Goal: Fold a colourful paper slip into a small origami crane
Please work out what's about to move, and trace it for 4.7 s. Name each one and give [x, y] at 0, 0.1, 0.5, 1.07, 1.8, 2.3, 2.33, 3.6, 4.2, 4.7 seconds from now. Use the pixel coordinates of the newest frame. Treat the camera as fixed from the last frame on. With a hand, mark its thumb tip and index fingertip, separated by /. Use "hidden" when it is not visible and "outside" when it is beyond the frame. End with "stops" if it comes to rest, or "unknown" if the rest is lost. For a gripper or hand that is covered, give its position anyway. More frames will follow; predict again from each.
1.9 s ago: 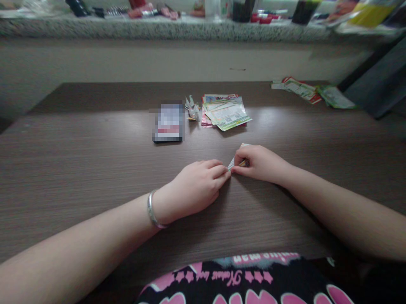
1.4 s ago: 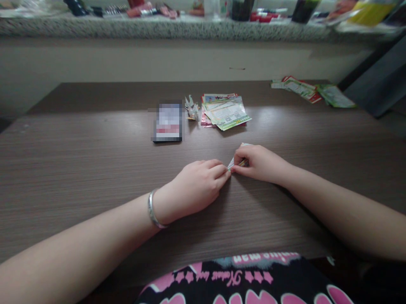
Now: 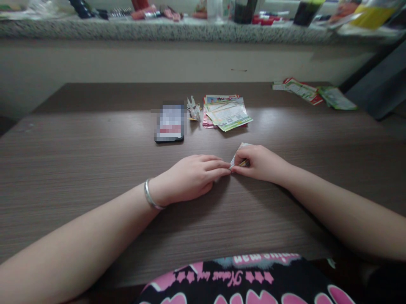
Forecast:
colourful folded paper slip: [237, 159] [236, 158] [236, 157] [232, 153] [232, 151] [227, 148] [227, 148] [227, 151] stops
left hand: [214, 179]/[230, 173] [215, 181]/[230, 176] [217, 181]/[228, 177] [220, 182]/[231, 174] [222, 183]/[233, 173] [225, 183]/[232, 168] [225, 183]/[232, 168] [221, 192]/[231, 173] [217, 190]/[228, 175] [214, 185]/[226, 177]
right hand: [231, 170]/[236, 169] [231, 169]/[236, 168] [239, 156]/[241, 155] [235, 153]/[235, 149] [236, 149]/[244, 153] [237, 159]/[232, 159] [236, 160]/[232, 160] [240, 157]/[240, 159] [244, 152]/[243, 152] [245, 153]/[244, 153]

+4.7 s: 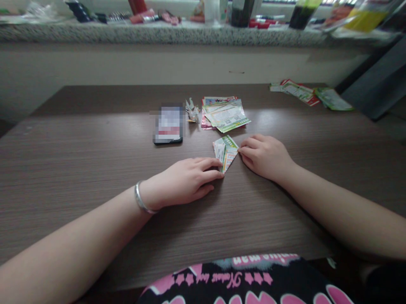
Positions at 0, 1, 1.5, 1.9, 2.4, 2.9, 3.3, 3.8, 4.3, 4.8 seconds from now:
colourful folded paper slip: [226, 153] [225, 152] [225, 153] [225, 153] [226, 154] [223, 155] [224, 160] [226, 160] [225, 162] [225, 166]
left hand: [212, 186]/[225, 178] [212, 187]/[224, 180] [211, 189]/[223, 182] [212, 188]/[223, 183] [212, 187]/[223, 184] [211, 177]/[223, 174] [210, 173]/[222, 161] [211, 173]/[222, 162] [211, 173]/[220, 154] [211, 170]/[220, 151]
right hand: [243, 154]/[242, 154] [233, 177]/[224, 176] [240, 169]/[227, 169] [248, 155]/[237, 156] [250, 147]/[245, 141] [235, 163]/[226, 152] [233, 166]/[224, 157] [238, 154]/[232, 151] [233, 172]/[227, 160] [233, 176]/[222, 155]

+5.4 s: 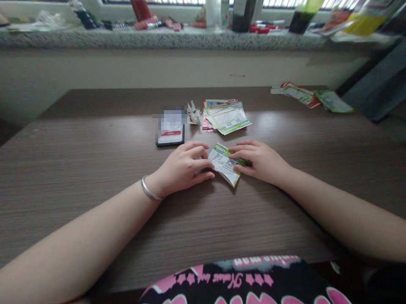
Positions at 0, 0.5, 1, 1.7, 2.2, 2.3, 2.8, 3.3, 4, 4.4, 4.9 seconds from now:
colourful folded paper slip: [226, 164] [224, 161] [223, 157] [223, 157] [222, 157] [221, 157] [222, 157] [220, 151] [222, 154] stops
left hand: [213, 175]/[213, 169] [211, 170]/[209, 168] [208, 166]/[198, 169] [208, 161]/[200, 164] [210, 162]/[199, 165] [210, 162]/[199, 164] [205, 161]/[199, 161] [210, 162]/[212, 145] [211, 167]/[216, 165] [214, 179]/[218, 168] [219, 180]/[215, 174]
right hand: [234, 167]/[230, 159] [240, 168]/[234, 164] [241, 167]/[242, 166] [235, 158]/[244, 164] [230, 163]/[244, 164] [231, 163]/[245, 164] [234, 160]/[246, 163] [239, 155]/[244, 157] [235, 167]/[236, 165] stops

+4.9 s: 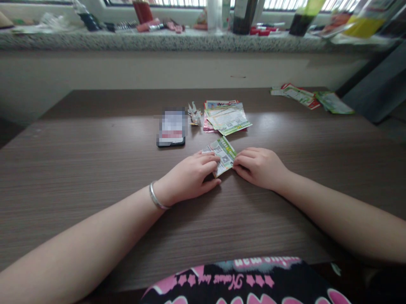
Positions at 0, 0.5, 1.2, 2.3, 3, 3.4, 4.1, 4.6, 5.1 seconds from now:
left hand: [220, 182]/[215, 176] [216, 169]/[211, 172] [216, 169]/[212, 172] [212, 166]/[209, 167] [213, 166]/[208, 167] [213, 166]/[207, 168] [215, 177]/[216, 174] [213, 178]/[215, 176] [213, 177]/[219, 172]
right hand: [235, 167]/[236, 168] [233, 175]/[233, 174] [235, 172]/[233, 174] [232, 172]/[226, 170] [231, 173]/[221, 170] [231, 173]/[221, 170] [231, 171]/[221, 170] [235, 170]/[232, 171] [238, 170]/[233, 171]

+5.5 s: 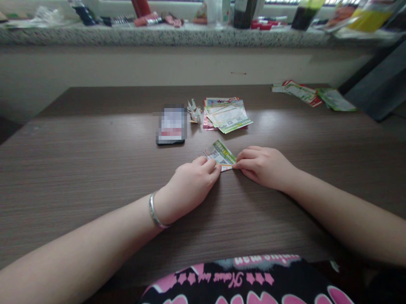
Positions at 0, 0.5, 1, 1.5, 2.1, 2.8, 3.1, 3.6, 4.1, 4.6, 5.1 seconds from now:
colourful folded paper slip: [220, 155] [220, 156] [221, 157] [221, 156] [221, 156] [220, 157] [219, 157] [220, 158] [220, 158] [220, 159] [226, 163]
left hand: [213, 177]/[219, 171] [218, 180]/[224, 171] [221, 184]/[225, 171] [223, 189]/[226, 170] [223, 183]/[229, 171] [208, 182]/[222, 174] [204, 179]/[212, 181] [196, 175]/[208, 181] [199, 177]/[213, 179] [200, 177]/[211, 181] [211, 181]/[222, 176]
right hand: [240, 167]/[235, 169] [243, 168]/[237, 171] [251, 167]/[247, 171] [242, 169]/[234, 170] [237, 175]/[237, 175] [238, 174]/[238, 175] [237, 174]/[237, 175] [238, 174]/[233, 173] [243, 171]/[233, 172] [253, 164]/[250, 170] [247, 162]/[237, 161]

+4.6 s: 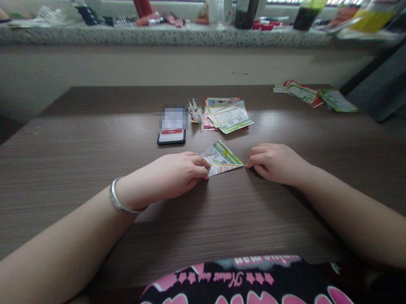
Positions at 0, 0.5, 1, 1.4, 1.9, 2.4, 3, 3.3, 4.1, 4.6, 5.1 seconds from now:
colourful folded paper slip: [220, 158] [226, 162] [228, 164] [223, 166] [227, 161] [232, 163] [236, 160] stops
left hand: [200, 176]/[210, 180] [210, 180]/[221, 175] [213, 180]/[219, 171] [214, 181]/[220, 160] [216, 173]/[216, 173] [217, 182]/[228, 174] [213, 181]/[228, 168] [214, 180]/[227, 168] [216, 180]/[228, 171] [217, 183]/[234, 176] [220, 182]/[230, 175]
right hand: [254, 164]/[250, 170] [247, 161]/[237, 160] [244, 164]/[235, 161] [241, 174]/[233, 167] [239, 176]/[237, 174] [241, 176]/[239, 177] [242, 161]/[245, 164] [242, 161]/[249, 164] [243, 161]/[249, 163] [238, 170]/[241, 165] [235, 162]/[241, 164]

